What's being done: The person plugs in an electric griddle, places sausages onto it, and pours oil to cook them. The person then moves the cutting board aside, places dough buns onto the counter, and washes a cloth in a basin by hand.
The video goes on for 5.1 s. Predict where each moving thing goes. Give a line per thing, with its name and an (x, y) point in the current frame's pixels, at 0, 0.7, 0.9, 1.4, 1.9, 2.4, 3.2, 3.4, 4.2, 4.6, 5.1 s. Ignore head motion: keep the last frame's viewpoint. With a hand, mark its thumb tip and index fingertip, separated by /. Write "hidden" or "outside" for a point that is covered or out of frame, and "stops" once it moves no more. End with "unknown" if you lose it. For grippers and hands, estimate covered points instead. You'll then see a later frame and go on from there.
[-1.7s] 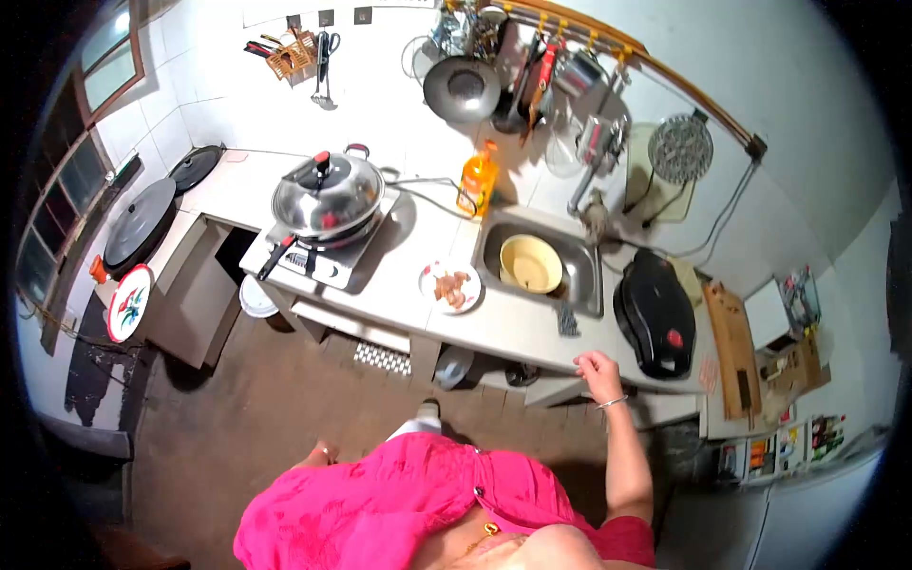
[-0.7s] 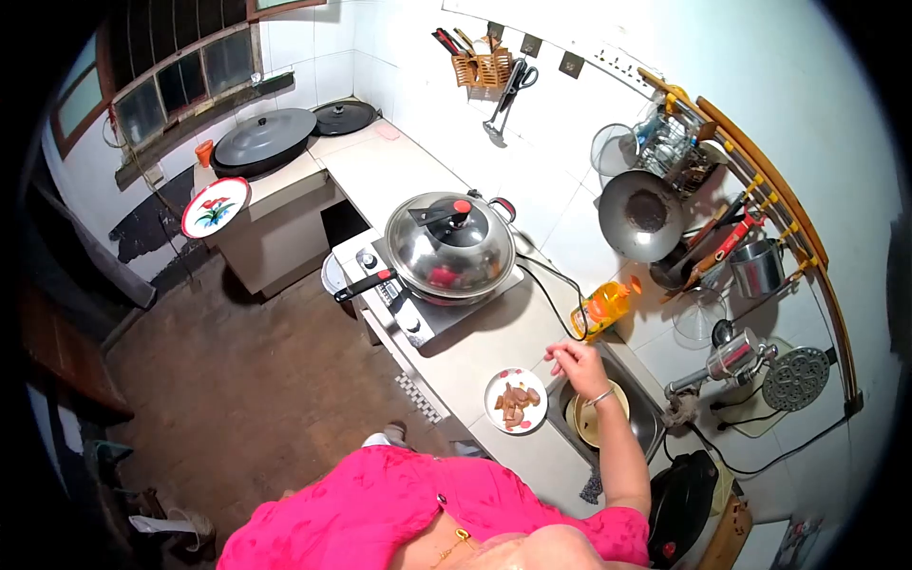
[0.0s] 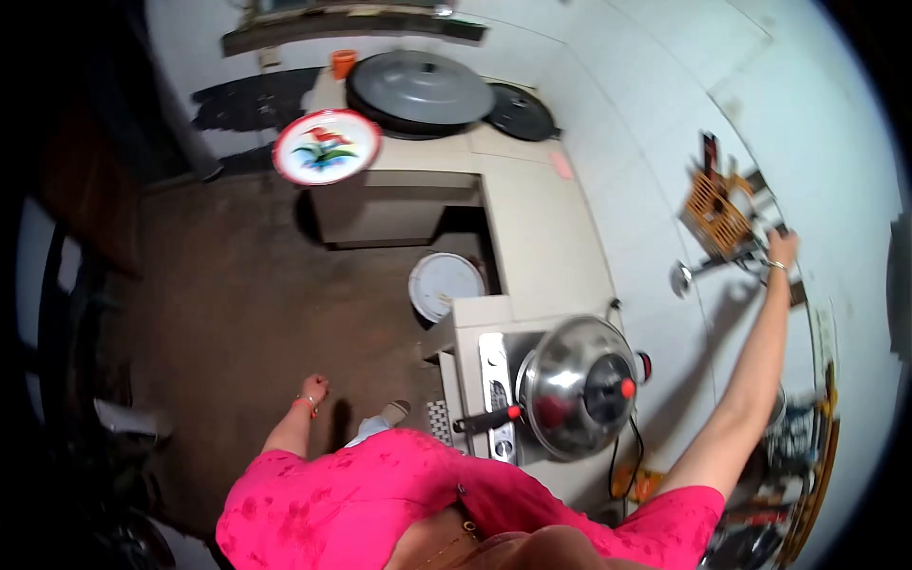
white floral plate of sausage slices: (538, 530) (538, 530) (538, 530) (538, 530) (538, 530) (538, 530) (535, 529) (538, 558) outside outside outside
pair of black chopsticks: hidden (757, 201) (754, 201) hidden hidden hidden hidden hidden outside outside outside
left hand: (325, 382)/(326, 385) (315, 384)/(316, 385) (316, 372)/(316, 371) (326, 384)/(325, 387) (407, 452)/(402, 453) (496, 547)/(498, 541) (507, 528)/(517, 524) (507, 557)/(517, 552) outside outside outside
right hand: (767, 226)/(786, 226) (762, 192)/(772, 193) (761, 192)/(764, 193) (841, 328)/(846, 326) outside outside outside outside outside outside outside

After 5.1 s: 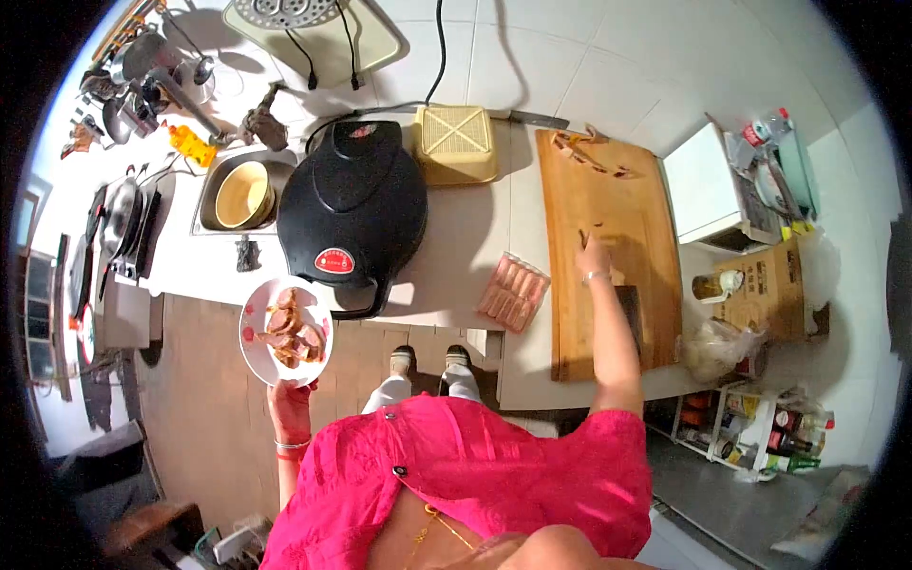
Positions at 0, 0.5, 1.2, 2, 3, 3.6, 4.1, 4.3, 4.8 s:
white floral plate of sausage slices: (286, 332) (423, 319) (479, 234) stops
pair of black chopsticks: (583, 239) hidden hidden hidden (637, 394) (430, 359) hidden hidden hidden
orange sausage wrappers: (587, 151) (587, 156) (576, 204) (504, 342) (430, 407) (346, 473) (367, 496) (366, 490) (366, 409)
cleaver with wooden handle: (628, 313) (628, 313) (628, 313) (628, 313) (586, 335) (430, 360) hidden hidden hidden
left hand: (289, 381)/(291, 362) (407, 363)/(409, 344) (466, 260)/(471, 257) (501, 350)/(506, 337) (433, 419)/(424, 411) (348, 478)/(347, 474) (371, 501)/(370, 500) (372, 494)/(369, 490) (367, 426)/(371, 416)
right hand: (579, 240)/(586, 238) (589, 183)/(597, 161) (578, 204)/(581, 202) (542, 362)/(545, 352) (612, 402)/(616, 388) (425, 373)/(440, 362) (437, 314)/(447, 313) (435, 303)/(443, 304) (449, 409)/(449, 403)

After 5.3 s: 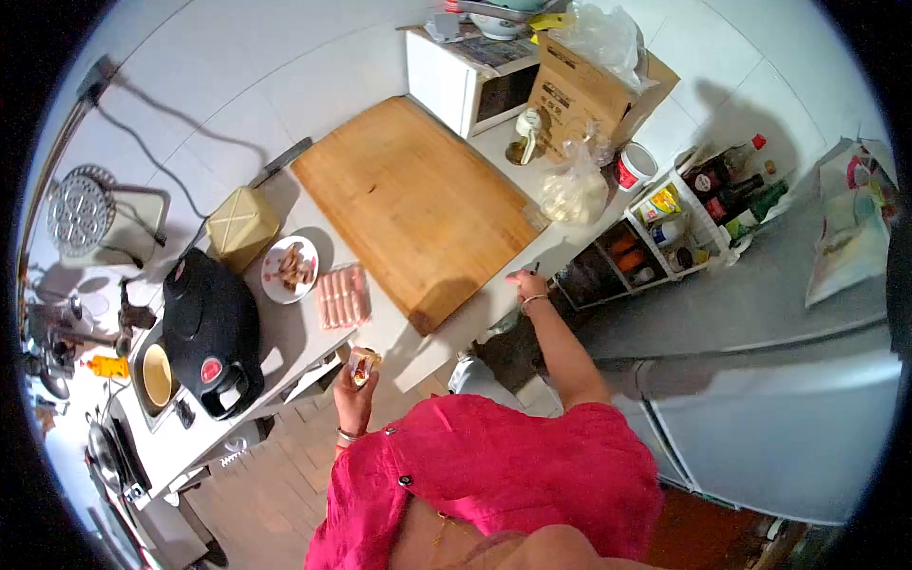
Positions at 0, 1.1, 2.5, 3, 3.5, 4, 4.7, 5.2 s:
pair of black chopsticks: (534, 269) (470, 96) hidden hidden (403, 130) (420, 186) (411, 237) (411, 237)
orange sausage wrappers: (362, 366) (241, 180) (244, 116) (254, 117) (331, 161) (384, 207) stops
large wooden cutting board: (416, 207) (382, 93) (305, 22) (313, 26) (335, 55) stops
clear plastic bag with red print: (574, 187) (574, 187) (574, 187) (574, 187) (574, 187) (574, 187) (574, 187) (550, 187)
left hand: (372, 373)/(364, 364) (273, 161)/(219, 154) (242, 75)/(244, 83) (249, 72)/(249, 83) (364, 159)/(366, 159) (397, 229)/(381, 221) (395, 315)/(394, 304) (433, 291)/(436, 283)
right hand: (518, 270)/(515, 273) (462, 43)/(458, 58) outside outside (402, 127)/(401, 133) (419, 185)/(420, 186) (522, 194)/(534, 169) (563, 180)/(560, 179)

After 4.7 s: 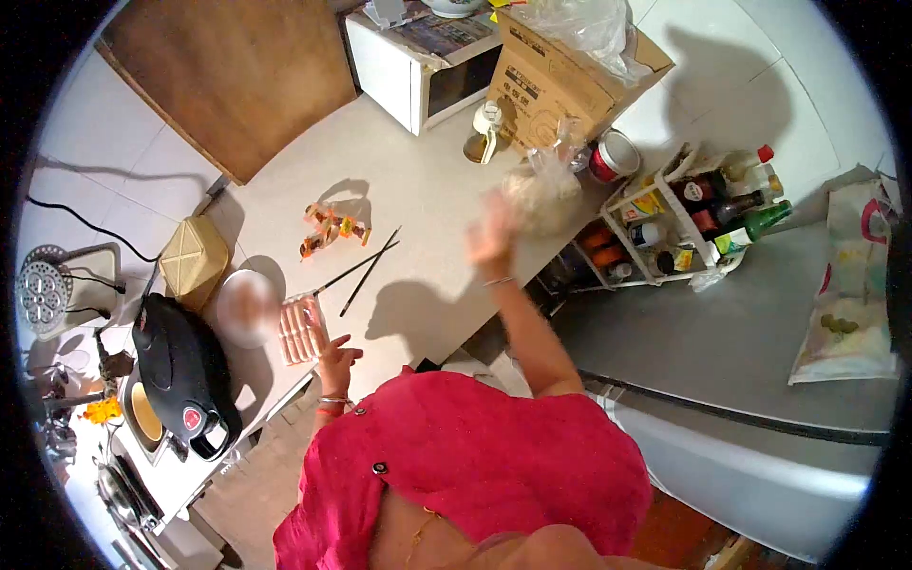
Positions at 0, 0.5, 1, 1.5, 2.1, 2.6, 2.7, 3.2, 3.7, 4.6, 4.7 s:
clear plastic bag with red print: (544, 190) (514, 199) (461, 252) (464, 260) (458, 254) (460, 266) (463, 266) (455, 271) (452, 267) (470, 245) (471, 247)
pale dough bun: hidden hidden hidden hidden hidden (484, 276) (491, 260) (440, 296) (406, 320) stops
cluster of stuck-together dough buns: hidden hidden hidden hidden hidden (448, 285) (448, 285) (448, 285) (448, 285) (453, 259) (453, 258)
left hand: (352, 352)/(351, 340) (386, 334)/(388, 323) (439, 237)/(403, 213) (426, 256)/(431, 251) (409, 268)/(416, 259) (392, 276)/(398, 268) (391, 288)/(393, 282) (372, 281)/(368, 274) (372, 284)/(371, 281) (412, 298)/(399, 277) (420, 289)/(397, 265)
right hand: (476, 225)/(490, 197) (527, 199)/(523, 195) (496, 281)/(492, 280) (459, 284)/(457, 266) (433, 249)/(440, 225) (485, 294)/(486, 260) (488, 277)/(494, 246) (395, 310)/(386, 299) (436, 313)/(431, 306) (451, 263)/(447, 226) (449, 261)/(460, 216)

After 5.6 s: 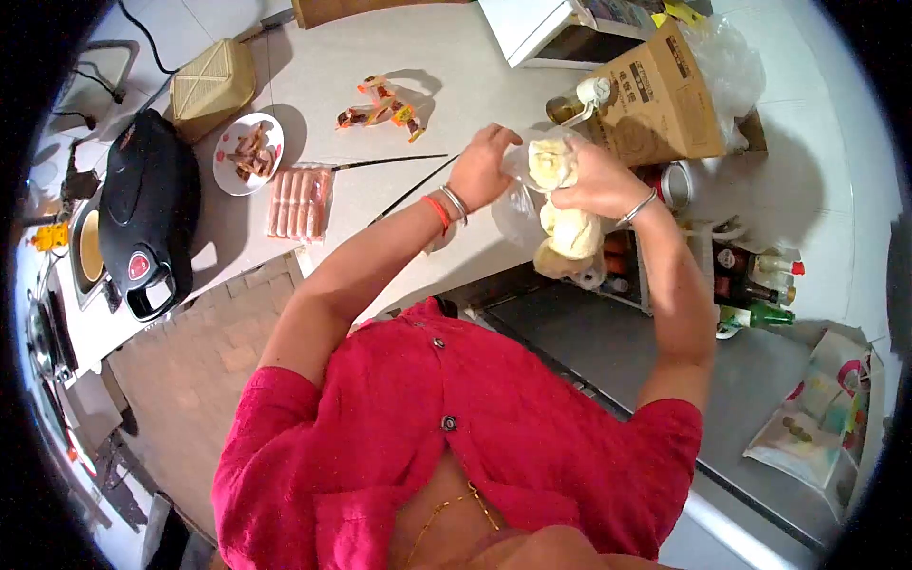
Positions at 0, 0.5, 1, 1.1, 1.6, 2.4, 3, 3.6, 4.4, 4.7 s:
clear plastic bag with red print: (539, 199) (507, 190) (507, 190) (507, 190) (507, 190) (507, 190) (538, 183) (552, 188) (552, 190) (554, 196)
cluster of stuck-together dough buns: (564, 208) (653, 296) (396, 295) (373, 273) (382, 268) (398, 231) stops
small pale dough bun: hidden (506, 187) (506, 187) (506, 187) (506, 187) (500, 182) hidden hidden (489, 244) (458, 227)
left hand: (509, 174)/(519, 140) (481, 203)/(469, 147) (370, 290)/(371, 273) (357, 299)/(356, 284) (331, 308)/(332, 293) (352, 280)/(354, 271) (337, 292)/(341, 284) (516, 218)/(533, 167) (508, 150)/(497, 142) (488, 158)/(498, 142)
right hand: (563, 191)/(559, 156) (684, 309)/(712, 249) (398, 319)/(391, 289) (372, 289)/(360, 277) (350, 315)/(345, 301) (489, 198)/(491, 196) (515, 182)/(521, 173) (546, 182)/(554, 181) (473, 254)/(482, 235) (462, 234)/(470, 220)

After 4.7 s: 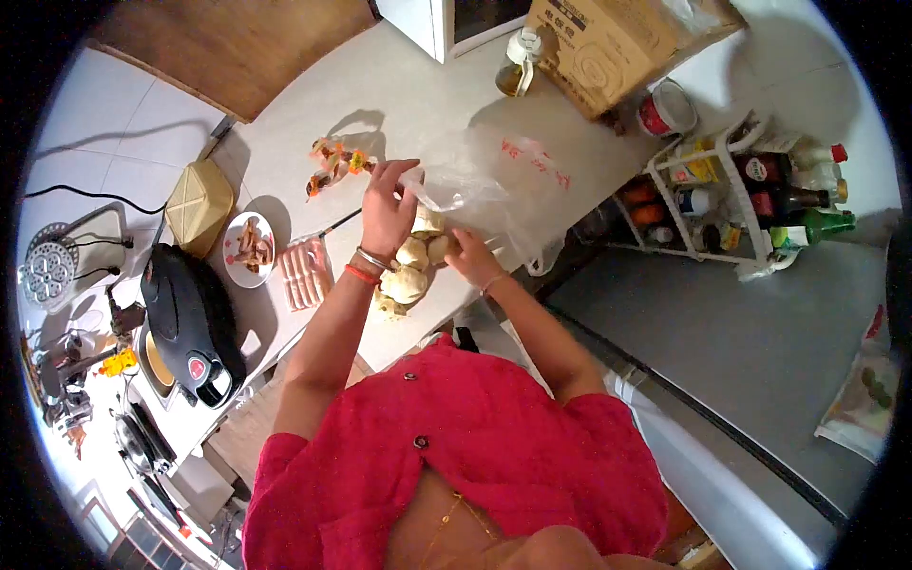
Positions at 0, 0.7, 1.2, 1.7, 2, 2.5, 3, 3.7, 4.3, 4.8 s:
clear plastic bag with red print: (499, 188) (421, 146) (175, 381) (231, 505) (228, 508) (195, 515) (202, 568) outside outside outside
small pale dough bun: (442, 248) (416, 252) (416, 252) (416, 252) hidden hidden hidden hidden hidden hidden
left hand: (411, 184)/(415, 162) (293, 170)/(323, 160) (152, 448)/(152, 422) (262, 538)/(237, 522) (257, 528)/(240, 505) (215, 501)/(211, 499) outside/(228, 566) outside outside outside
right hand: (455, 251)/(459, 234) (515, 151)/(510, 151) (221, 275)/(227, 279) (219, 461)/(217, 460) (203, 478)/(204, 477) (172, 487)/(176, 492) (177, 538)/(178, 536) outside outside outside

